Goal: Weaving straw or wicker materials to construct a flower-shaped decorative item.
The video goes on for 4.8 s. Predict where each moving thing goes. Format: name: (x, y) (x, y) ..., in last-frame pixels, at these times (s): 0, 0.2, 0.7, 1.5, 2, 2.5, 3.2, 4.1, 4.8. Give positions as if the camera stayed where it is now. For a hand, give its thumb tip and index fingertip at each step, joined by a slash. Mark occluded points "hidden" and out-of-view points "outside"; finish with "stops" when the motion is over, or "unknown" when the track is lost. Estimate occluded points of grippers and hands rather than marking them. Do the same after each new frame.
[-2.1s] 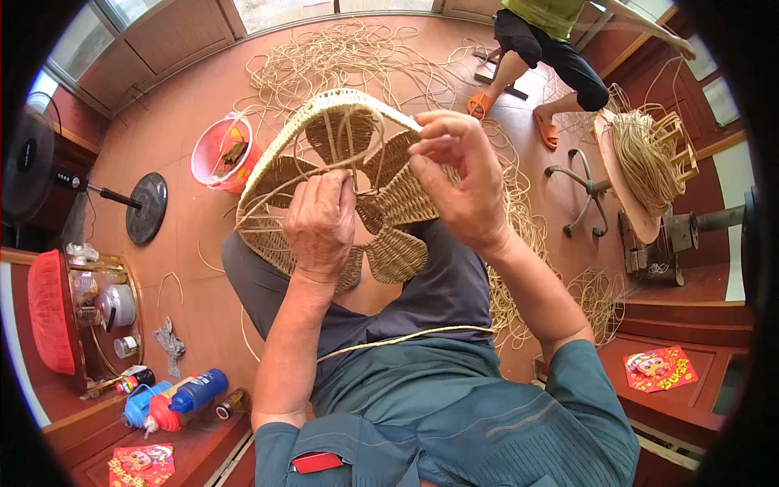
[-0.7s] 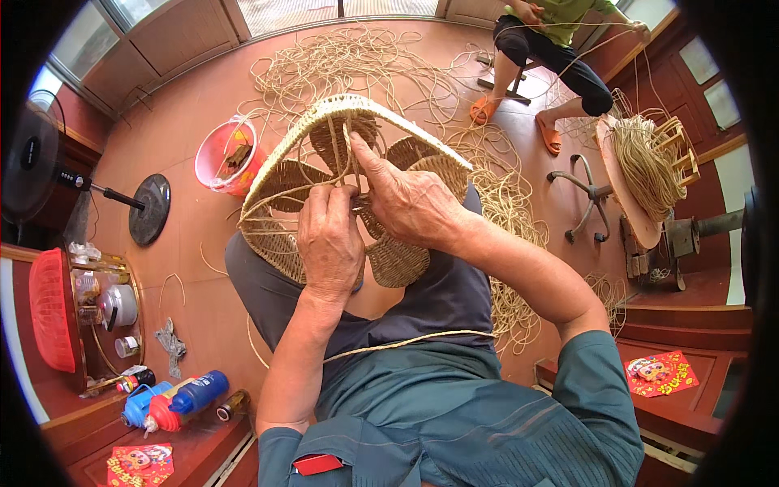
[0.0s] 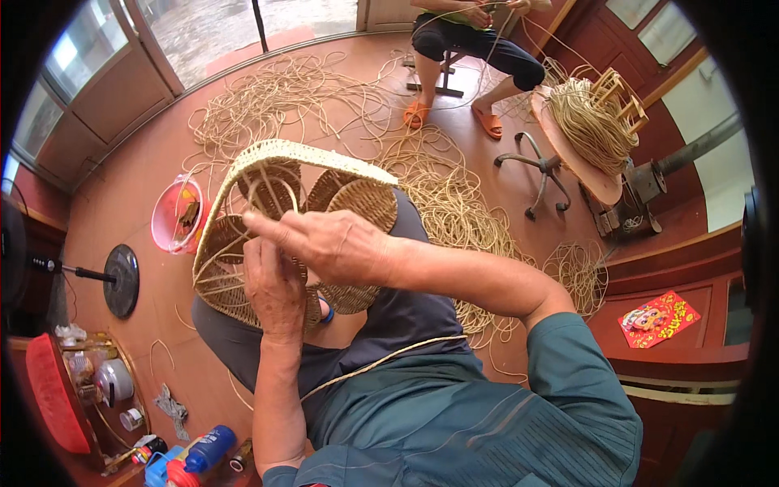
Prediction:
flower-pattern wicker frame: (298, 229) (299, 230) (285, 241) (289, 233) stops
long straw weaving cord: (268, 195) (302, 200) (436, 205) (300, 216) (295, 216) (298, 214) (389, 219) (430, 209) (485, 178)
left hand: (282, 247)/(283, 233) (284, 245)/(279, 232) (276, 246)/(272, 237) (284, 254)/(275, 229) (274, 258)/(270, 230) (275, 256)/(271, 235) (274, 260)/(271, 238) (319, 229)/(317, 220) (313, 208)/(281, 165)
right hand: (301, 252)/(252, 209) (333, 238)/(317, 225) (565, 202)/(556, 195) (328, 222)/(334, 213) (333, 216)/(331, 210) (343, 210)/(339, 206) (516, 158)/(515, 144) (629, 182)/(623, 182) (484, 196)/(485, 199)

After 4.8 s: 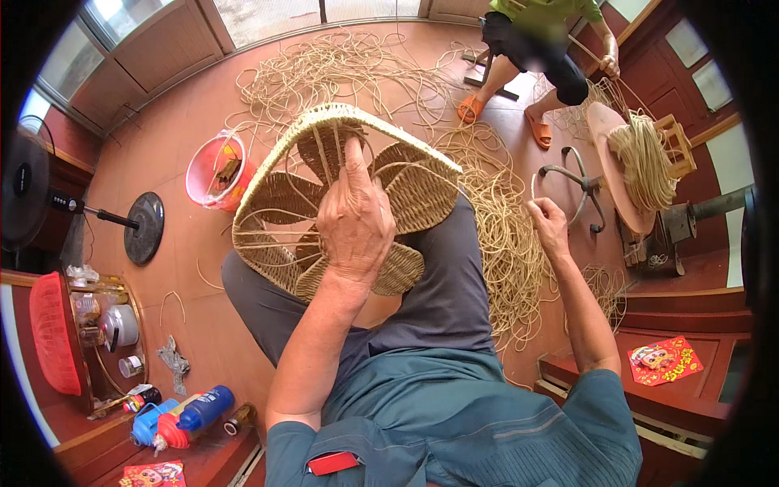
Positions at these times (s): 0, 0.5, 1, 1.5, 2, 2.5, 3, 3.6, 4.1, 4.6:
long straw weaving cord: (533, 185) (384, 175) (259, 271) (307, 275) (259, 258) (324, 299) (312, 209) (392, 219) (408, 226) (384, 201)
left hand: (372, 182)/(349, 133) (372, 207)/(352, 176) (139, 347)/(151, 339) (184, 342)/(175, 336) (190, 326)/(188, 320) (205, 357)/(200, 348) (258, 257)/(290, 247) (376, 260)/(393, 250) (366, 182)/(368, 175) (343, 210)/(339, 197)
right hand: (529, 203)/(529, 206) (404, 217)/(399, 196) (360, 212)/(358, 203) (377, 203)/(379, 193) (381, 191)/(381, 186) (380, 193)/(392, 180) (379, 191)/(388, 172) (371, 199)/(376, 187) (373, 201)/(372, 185) (377, 205)/(380, 186)

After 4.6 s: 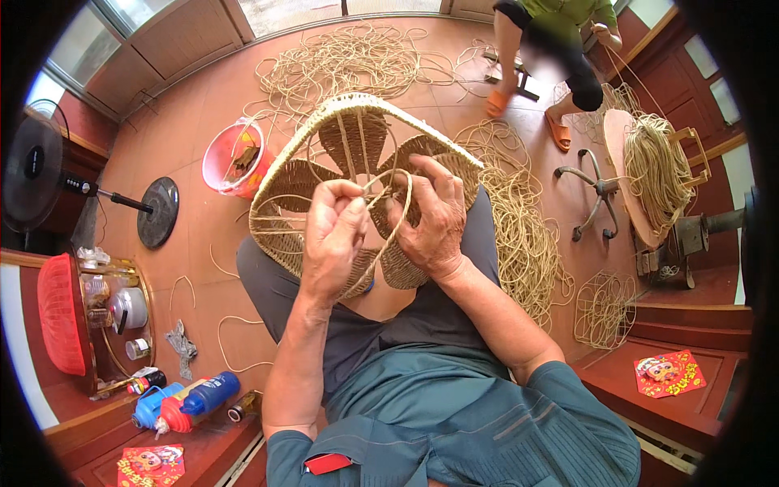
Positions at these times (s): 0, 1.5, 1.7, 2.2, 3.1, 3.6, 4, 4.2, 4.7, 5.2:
long straw weaving cord: (405, 195) (335, 154) (391, 148) (390, 166) (240, 267) (409, 242) (232, 240) (253, 254) (303, 208) (302, 240)
left hand: (363, 202)/(360, 188) (254, 156)/(296, 152) (337, 114)/(374, 126) (351, 169)/(341, 165) (120, 328)/(110, 323) (309, 209)/(305, 201) (116, 329)/(115, 333) (149, 290)/(145, 286) (254, 233)/(252, 234) (261, 270)/(255, 256)
right hand: (398, 198)/(401, 179) (379, 226)/(366, 186) (376, 233)/(365, 182) (378, 227)/(365, 181) (371, 223)/(358, 190) (371, 224)/(358, 191) (367, 223)/(355, 191) (376, 222)/(363, 191) (380, 220)/(367, 189) (349, 211)/(350, 198)

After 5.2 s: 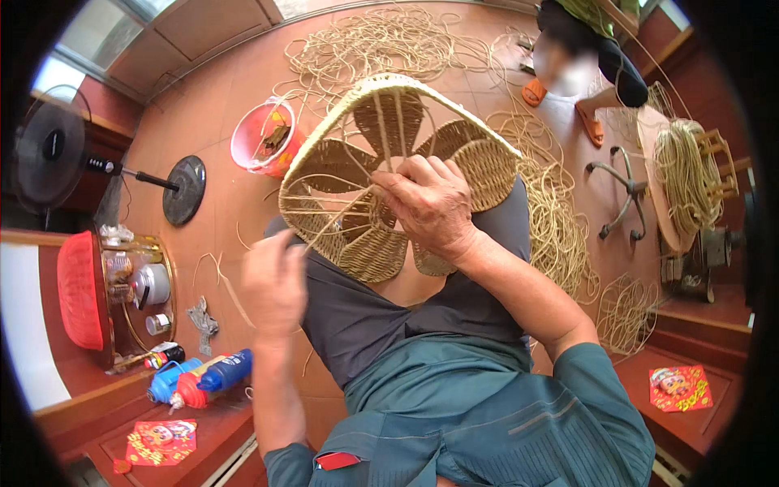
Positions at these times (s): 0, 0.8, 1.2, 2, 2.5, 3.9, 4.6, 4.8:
long straw weaving cord: (331, 223) (345, 179) (349, 160) (448, 289) (345, 334) (324, 302) (390, 162) (401, 147)
left hand: (288, 252)/(282, 237) (344, 179)/(345, 173) (345, 177)/(341, 168) (271, 270)/(269, 269) (210, 300)/(207, 302) (256, 274)/(251, 266) (373, 192)/(375, 175) (378, 190)/(381, 176)
right hand: (381, 195)/(382, 181) (358, 186)/(327, 128) (367, 181)/(340, 129) (705, 247)/(702, 249) (682, 309)/(679, 309) (361, 173)/(352, 137) (417, 168)/(410, 151) (439, 140)/(430, 128)

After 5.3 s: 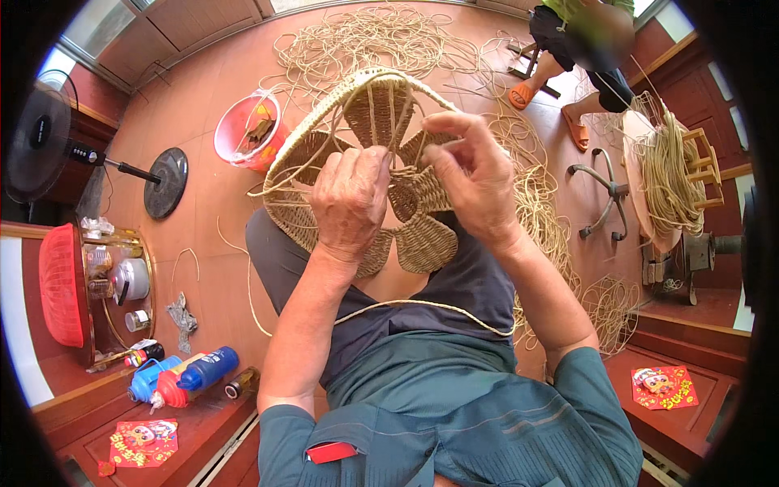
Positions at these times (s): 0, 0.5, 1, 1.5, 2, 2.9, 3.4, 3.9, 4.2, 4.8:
long straw weaving cord: (402, 122) (387, 125) (448, 141) (531, 164) (436, 157) (498, 195) (435, 146) (583, 187) (577, 227) (453, 141)
left hand: (383, 161)/(382, 153) (384, 172)/(385, 161) (404, 179)/(415, 158) (420, 175)/(430, 159) (412, 174)/(421, 156) (413, 178)/(417, 164) (410, 169)/(415, 160) (414, 158)/(415, 156) (413, 149)/(418, 146) (422, 158)/(411, 150)
right hand: (429, 150)/(434, 114) (400, 163)/(408, 95) (498, 159)/(489, 123) (633, 179)/(633, 163) (444, 158)/(447, 141) (604, 173)/(605, 160) (478, 152)/(471, 146) (673, 264)/(670, 266) (618, 283)/(615, 288) (486, 192)/(488, 169)

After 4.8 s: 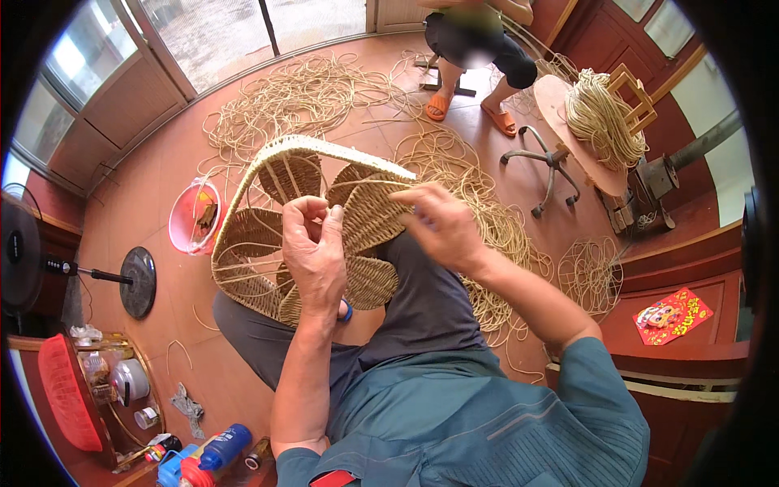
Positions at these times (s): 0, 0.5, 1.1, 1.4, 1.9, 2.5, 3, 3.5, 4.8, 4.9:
long straw weaving cord: (359, 183) (247, 284) (287, 335) (296, 279) (288, 322) (356, 214) (318, 216) (319, 181) (318, 212) (280, 231)
left hand: (334, 208)/(324, 204) (147, 363)/(153, 357) (190, 454)/(186, 458) (277, 319)/(266, 301) (218, 395)/(210, 388) (319, 212)/(315, 194) (293, 231)/(284, 223) (250, 154)/(248, 144) (277, 215)/(269, 211) (253, 245)/(243, 234)
right hand: (406, 217)/(400, 196) (329, 220)/(329, 214) (341, 207)/(337, 202) (340, 208)/(336, 199) (340, 205)/(344, 199) (336, 215)/(335, 205) (335, 223)/(332, 208) (323, 257)/(306, 212) (325, 249)/(304, 216) (323, 246)/(303, 217)

